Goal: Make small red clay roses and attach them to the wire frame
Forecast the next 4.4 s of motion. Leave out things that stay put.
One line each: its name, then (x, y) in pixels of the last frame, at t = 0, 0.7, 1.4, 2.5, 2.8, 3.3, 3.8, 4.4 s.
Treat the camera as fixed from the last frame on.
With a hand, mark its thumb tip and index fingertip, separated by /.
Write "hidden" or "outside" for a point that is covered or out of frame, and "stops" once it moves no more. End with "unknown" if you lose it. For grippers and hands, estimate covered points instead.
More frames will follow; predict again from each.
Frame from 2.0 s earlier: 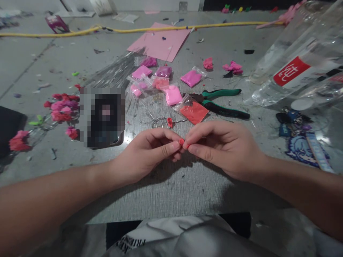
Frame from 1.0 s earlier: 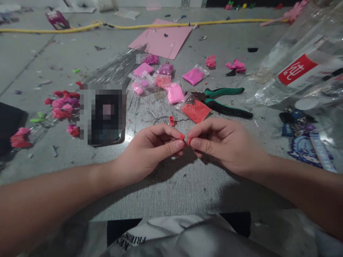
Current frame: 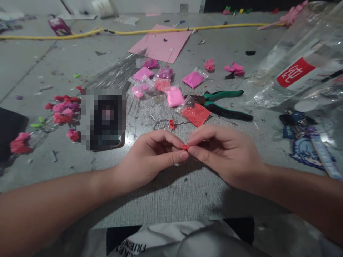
small red clay rose: (184, 147) (187, 148) (187, 150) (185, 158) (185, 163) stops
left hand: (190, 155)/(184, 151) (190, 153)/(189, 150) (188, 156)/(190, 150) (186, 167)/(189, 162) (186, 170)/(189, 165) (180, 165)/(188, 160) (174, 144)/(178, 138) (180, 147)/(185, 142)
right hand: (189, 151)/(190, 150) (188, 156)/(193, 157) (189, 157)/(195, 155) (189, 164)/(194, 159) (187, 167)/(192, 160) (196, 136)/(197, 138) (191, 137)/(193, 140) (185, 147)/(186, 149)

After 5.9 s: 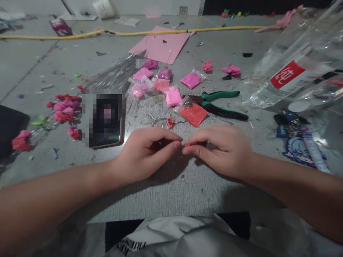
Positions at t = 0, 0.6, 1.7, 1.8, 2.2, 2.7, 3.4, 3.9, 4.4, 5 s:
small red clay rose: (181, 159) (181, 159) (181, 159) (181, 159) (181, 153) (181, 144) (181, 140) (183, 146) (182, 150) (183, 151)
red clay petal: (188, 145) (181, 151) (197, 143) (197, 143) (197, 143) (195, 145) (191, 150) (190, 152) (188, 155) (187, 152)
left hand: (179, 145)/(181, 143) (182, 150)/(180, 156) (171, 154)/(181, 149) (171, 160)/(184, 152) (176, 162)/(184, 160) (180, 148)/(181, 146) (182, 144)/(183, 147) (183, 149)/(187, 151) (185, 156)/(189, 156) (185, 158)/(186, 157)
right hand: (183, 149)/(187, 150) (184, 153)/(175, 150) (190, 127)/(192, 126) (196, 118)/(196, 121) (199, 144)/(196, 146) (202, 148)/(200, 152) (192, 153)/(187, 152) (191, 155)/(186, 150) (190, 157)/(189, 151) (191, 154)/(188, 149)

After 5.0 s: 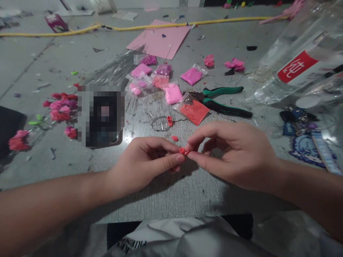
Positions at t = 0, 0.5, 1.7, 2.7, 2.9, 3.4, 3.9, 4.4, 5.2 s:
small red clay rose: (182, 151) (182, 152) (182, 166) (183, 161) stops
small red clay lump: (175, 138) (175, 138) (175, 138) (179, 136) (179, 135) (182, 141) (185, 150) hidden hidden
left hand: (185, 159)/(186, 157) (185, 161)/(186, 156) (181, 170)/(192, 169) (174, 141)/(178, 138) (173, 137)/(177, 134) (177, 144)/(183, 140) (179, 155)/(187, 153) (175, 143)/(178, 141) (184, 144)/(180, 150)
right hand: (191, 154)/(188, 149) (190, 155)/(185, 151) (188, 165)/(184, 161) (190, 136)/(183, 139) (186, 142)/(182, 142) (186, 144)/(184, 144) (196, 137)/(204, 148) (184, 136)/(190, 137) (192, 149)/(173, 149)

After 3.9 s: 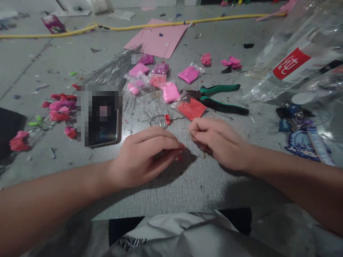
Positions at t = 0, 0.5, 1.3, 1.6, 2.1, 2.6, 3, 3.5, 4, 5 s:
small red clay rose: (180, 157) (180, 157) (180, 157) (180, 157) (180, 157) (180, 157) (180, 157) (181, 149) (177, 137) (181, 141)
small red clay lump: (182, 147) hidden hidden hidden hidden (172, 134) stops
red clay petal: hidden hidden (178, 144) (176, 143) (175, 145) (176, 150) (182, 133) (193, 120) (184, 139) (184, 139)
left hand: (177, 153)/(184, 150) (173, 141)/(176, 139) (181, 142)/(178, 147) (182, 144)/(176, 148) (178, 148)/(173, 151) (175, 150)/(173, 157) (174, 147)/(176, 148) (178, 151)/(183, 150) (179, 143)/(179, 138) (181, 146)/(182, 144)
right hand: (193, 134)/(201, 145) (181, 134)/(187, 134) (188, 146)/(170, 146) (184, 145)/(173, 147) (179, 147)/(172, 149) (174, 154)/(176, 148) (181, 135)/(181, 136) (192, 123)/(192, 122) (180, 143)/(181, 141) (179, 146)/(183, 143)

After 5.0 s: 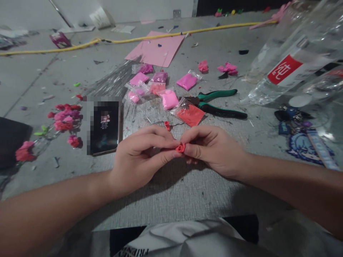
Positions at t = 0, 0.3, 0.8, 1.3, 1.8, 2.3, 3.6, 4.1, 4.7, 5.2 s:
small red clay rose: (180, 148) (181, 150) (181, 152) (180, 152) (180, 168) stops
small red clay lump: (173, 140) (173, 140) (173, 140) (173, 140) (173, 140) hidden (179, 148) hidden hidden hidden
left hand: (181, 153)/(181, 151) (181, 154)/(184, 151) (178, 154)/(190, 148) (180, 159)/(192, 148) (177, 167)/(186, 165) (169, 145)/(173, 138) (177, 153)/(177, 153) (172, 147)/(179, 146) (174, 145)/(177, 143) (179, 146)/(179, 148)
right hand: (179, 154)/(182, 150) (179, 159)/(183, 148) (177, 163)/(185, 152) (177, 165)/(185, 155) (191, 123)/(196, 131) (184, 137)/(187, 142) (193, 130)/(201, 142) (182, 140)/(185, 140) (181, 141)/(185, 140) (181, 152)/(179, 152)

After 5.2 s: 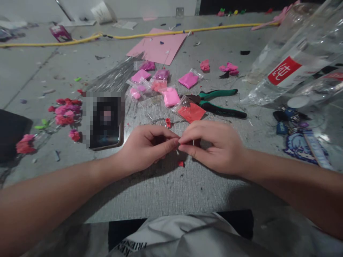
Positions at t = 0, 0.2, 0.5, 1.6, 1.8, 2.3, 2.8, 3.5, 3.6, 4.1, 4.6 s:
small red clay rose: (181, 164) (181, 164) (181, 164) (181, 164) (181, 164) (180, 153) (177, 142) (178, 142) (178, 142) (179, 144) (180, 145)
red clay petal: hidden hidden hidden (180, 144) (183, 136) (191, 129) (182, 143) (181, 144) (181, 144) hidden hidden
left hand: (179, 142)/(180, 144) (178, 143)/(179, 147) (178, 143)/(177, 147) (175, 145)/(176, 149) (175, 148)/(177, 147) (181, 157)/(184, 155) (179, 147)/(178, 142) (181, 148)/(178, 144) (180, 148)/(178, 143) (180, 149)/(180, 145) (179, 152)/(184, 144)
right hand: (181, 148)/(179, 148) (180, 147)/(174, 148) (181, 146)/(175, 147) (177, 150)/(178, 140) (181, 144)/(182, 138) (191, 130)/(193, 132) (186, 147)/(184, 147) (184, 146)/(183, 148) (184, 147)/(183, 148) stops

